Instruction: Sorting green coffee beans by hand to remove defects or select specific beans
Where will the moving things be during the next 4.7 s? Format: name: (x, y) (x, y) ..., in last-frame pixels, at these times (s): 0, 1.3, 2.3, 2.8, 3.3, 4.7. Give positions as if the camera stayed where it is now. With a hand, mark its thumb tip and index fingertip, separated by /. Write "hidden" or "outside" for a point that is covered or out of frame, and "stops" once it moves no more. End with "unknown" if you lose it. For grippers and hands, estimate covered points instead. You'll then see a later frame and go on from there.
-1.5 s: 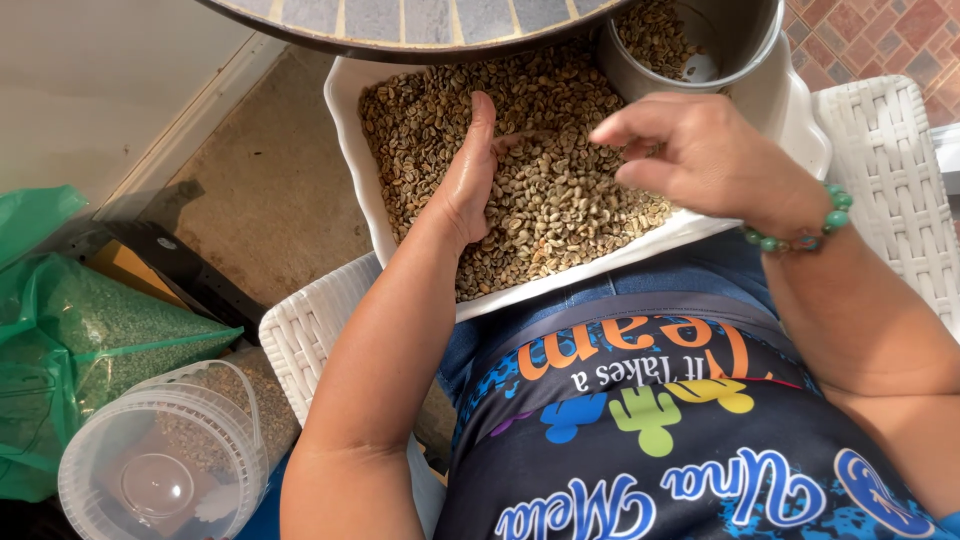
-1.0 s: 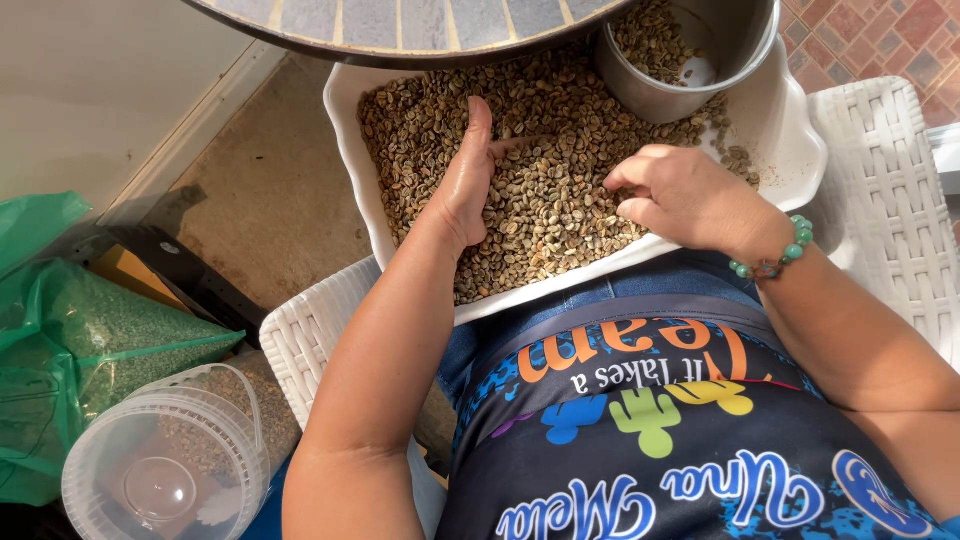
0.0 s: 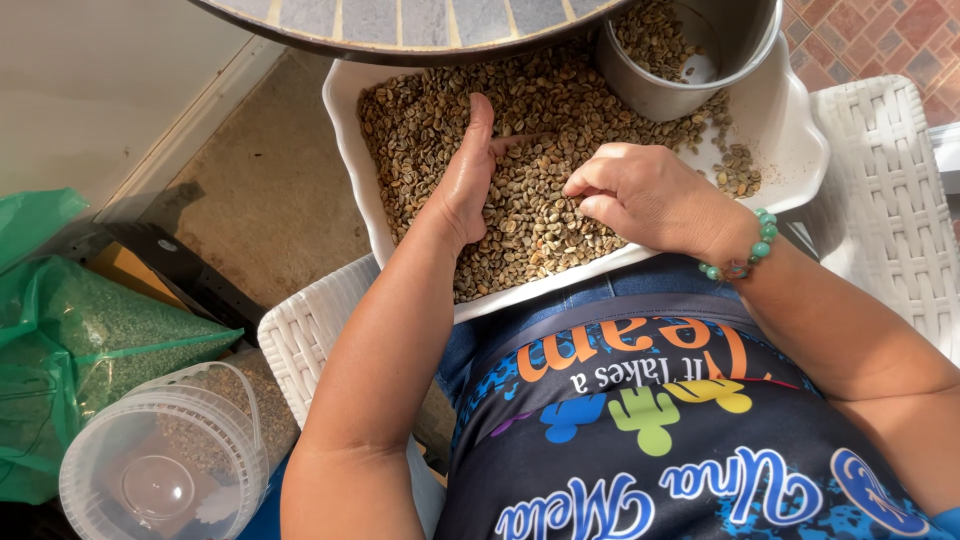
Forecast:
left hand: (472, 94)/(547, 138) (476, 94)/(547, 136) (471, 98)/(516, 121) (471, 97)/(532, 130) (469, 98)/(490, 109) (458, 93)/(541, 135)
right hand: (588, 201)/(571, 194) (553, 237)/(539, 228) (600, 196)/(588, 196) (622, 243)/(607, 278) (577, 208)/(520, 206) (567, 188)/(546, 184)

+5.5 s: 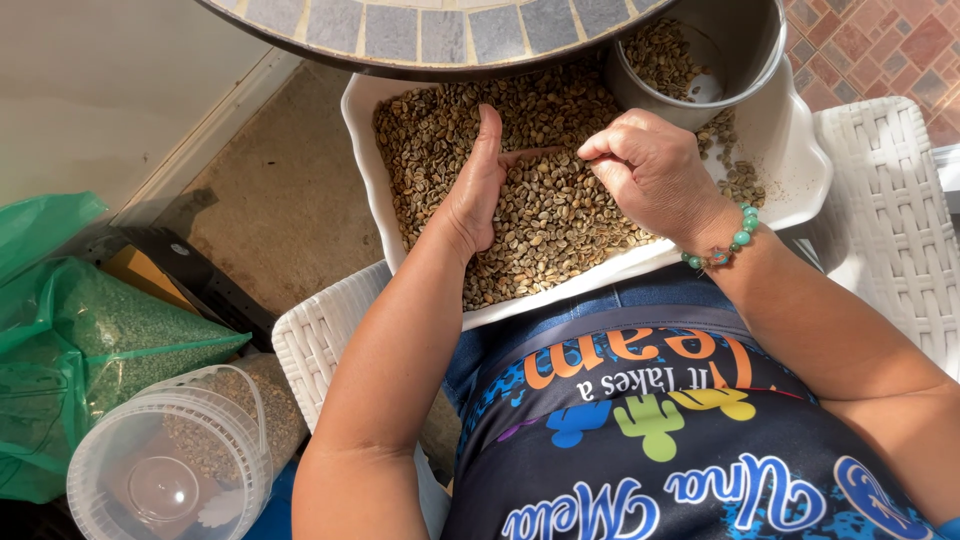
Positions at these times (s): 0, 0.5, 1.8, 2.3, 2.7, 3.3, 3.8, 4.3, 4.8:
left hand: (477, 103)/(563, 152) (490, 105)/(546, 139) (494, 112)/(565, 157) (482, 107)/(568, 158) (482, 110)/(572, 160) (485, 108)/(561, 155) (482, 109)/(551, 149) (483, 112)/(510, 118) (484, 107)/(559, 151)
right hand: (591, 154)/(586, 156) (597, 156)/(590, 156) (559, 223)/(536, 207) (577, 180)/(578, 183) (559, 195)/(561, 195) (538, 216)/(534, 202) (590, 153)/(597, 163) (705, 45)/(689, 50) (568, 217)/(557, 213)

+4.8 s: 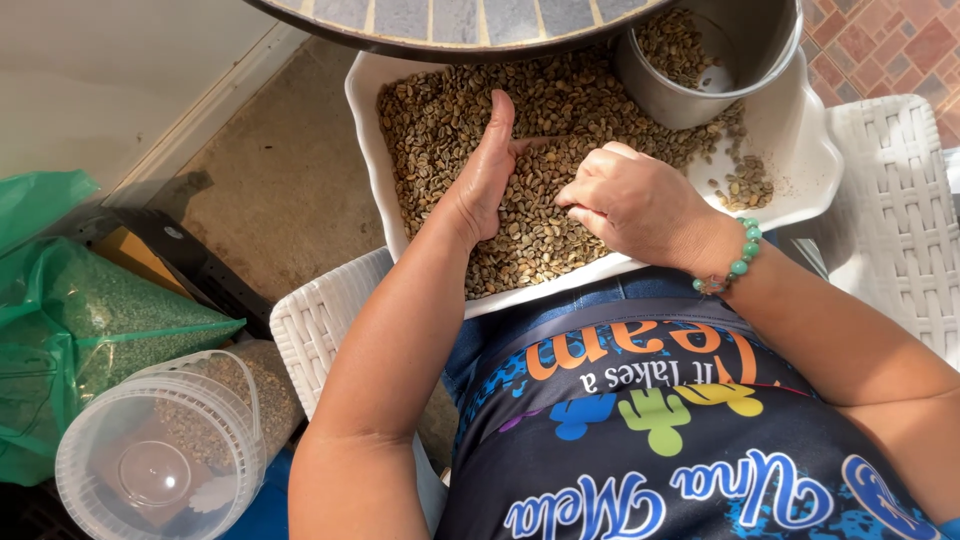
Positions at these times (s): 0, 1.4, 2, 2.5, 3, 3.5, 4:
left hand: (494, 92)/(567, 141) (479, 190)/(522, 223) (532, 101)/(553, 125) (517, 63)/(540, 102) (498, 61)/(554, 101) (482, 81)/(522, 122) (506, 42)/(565, 99)
right hand: (574, 208)/(562, 204) (615, 189)/(623, 199) (710, 132)/(700, 127) (658, 172)/(630, 125) (656, 177)/(624, 159) (590, 156)/(552, 126) (597, 119)/(581, 109)

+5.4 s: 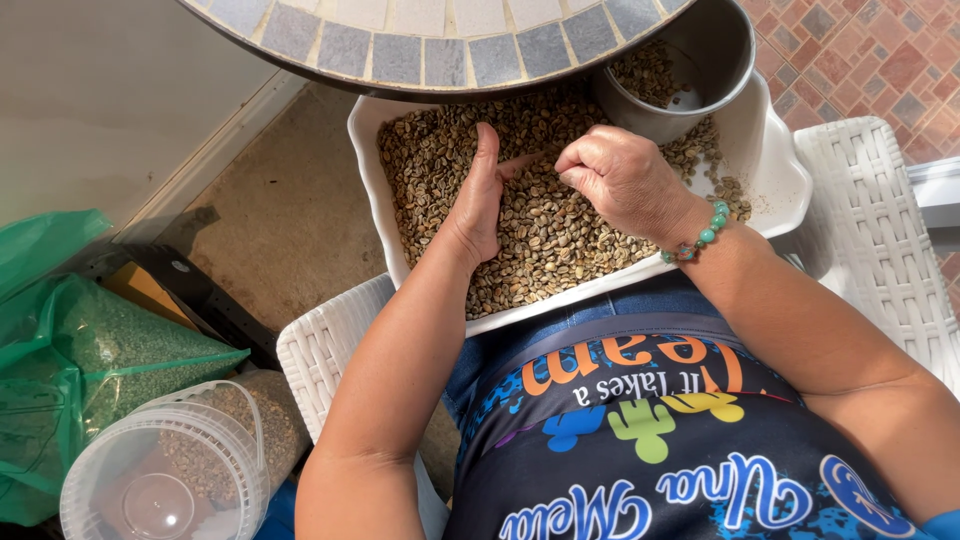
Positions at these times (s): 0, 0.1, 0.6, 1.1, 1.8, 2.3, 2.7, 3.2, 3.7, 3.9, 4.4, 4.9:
green coffee bean: hidden hidden hidden hidden hidden hidden hidden hidden hidden hidden (684, 74) (597, 177)
left hand: (479, 125)/(554, 152) (479, 125)/(554, 151) (480, 122)/(563, 153) (475, 127)/(559, 154) (477, 121)/(564, 148) (479, 122)/(564, 146) (478, 122)/(565, 148) (481, 124)/(570, 148) (518, 138)/(556, 144) (557, 163)/(556, 150) (565, 182)/(562, 153) (582, 179)/(593, 172)
right hand: (559, 165)/(562, 171) (560, 168)/(563, 174) (553, 208)/(557, 204) (563, 175)/(563, 185) (625, 107)/(619, 116) (658, 97)/(649, 102) (600, 187)/(593, 182) (588, 193)/(590, 194) (635, 144)/(630, 164) (686, 81)/(679, 111) (699, 66)/(688, 81) (601, 169)/(605, 181)

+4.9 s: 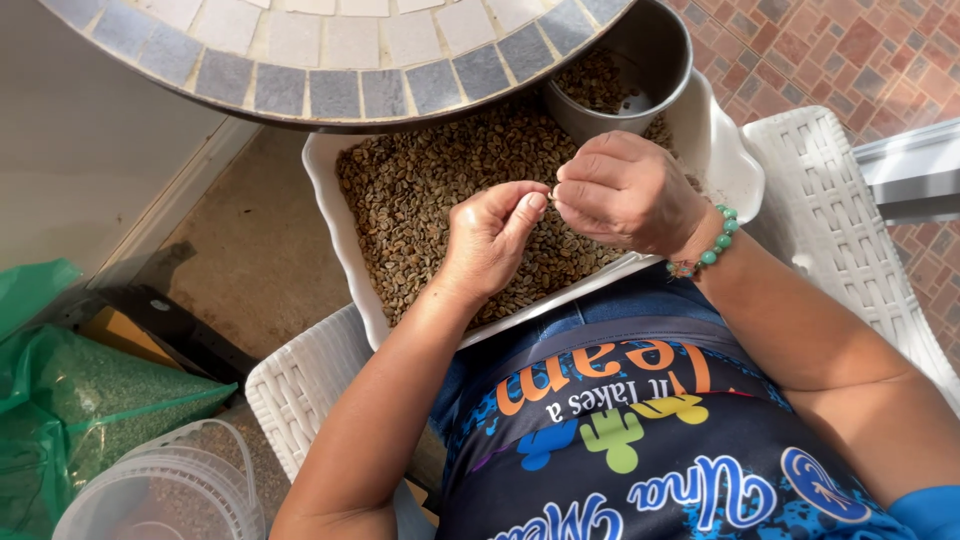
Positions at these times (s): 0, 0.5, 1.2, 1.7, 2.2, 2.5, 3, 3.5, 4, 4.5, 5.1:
left hand: (539, 195)/(550, 187) (541, 193)/(554, 202) (543, 195)/(555, 207) (541, 197)/(551, 212) (540, 196)/(550, 211) (525, 191)/(530, 185) (489, 159)/(515, 181) (472, 155)/(520, 182) (474, 155)/(532, 181) (481, 158)/(535, 181) (483, 158)/(538, 180)
right hand: (553, 187)/(559, 197) (546, 195)/(557, 203) (544, 189)/(558, 203) (545, 190)/(563, 209) (548, 190)/(564, 205) (618, 101)/(610, 113) (584, 201)/(576, 175) (588, 257)/(575, 201) (592, 255)/(582, 213) (595, 247)/(582, 212) (591, 220)/(576, 198)

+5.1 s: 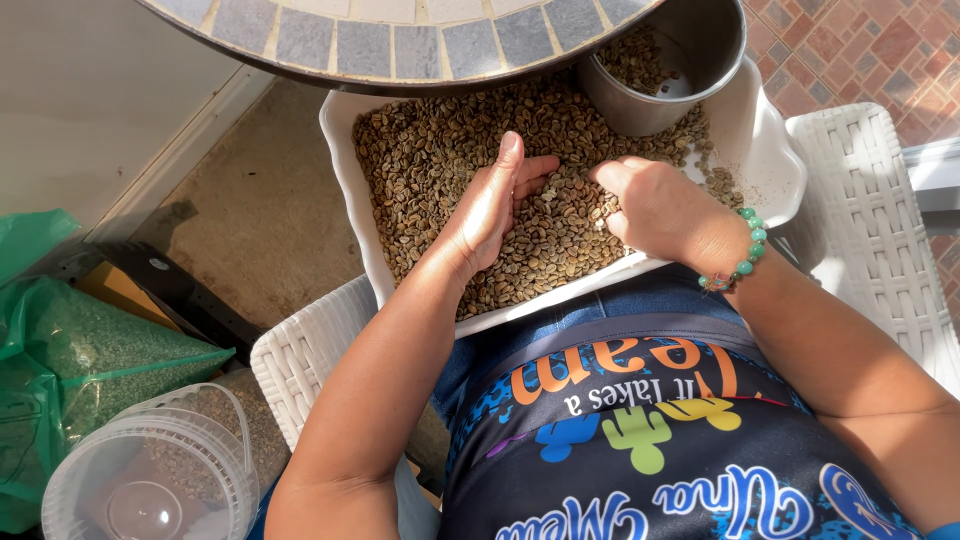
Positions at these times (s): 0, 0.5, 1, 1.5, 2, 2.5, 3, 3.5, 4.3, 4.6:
right hand: (613, 205)/(599, 180) (598, 198)/(588, 176) (585, 209)/(578, 200) (587, 211)/(577, 199) (581, 214)/(571, 200) (587, 209)/(580, 197) (587, 198)/(589, 199) (579, 198)/(591, 199) (596, 197)/(590, 199) (567, 215)/(560, 216)

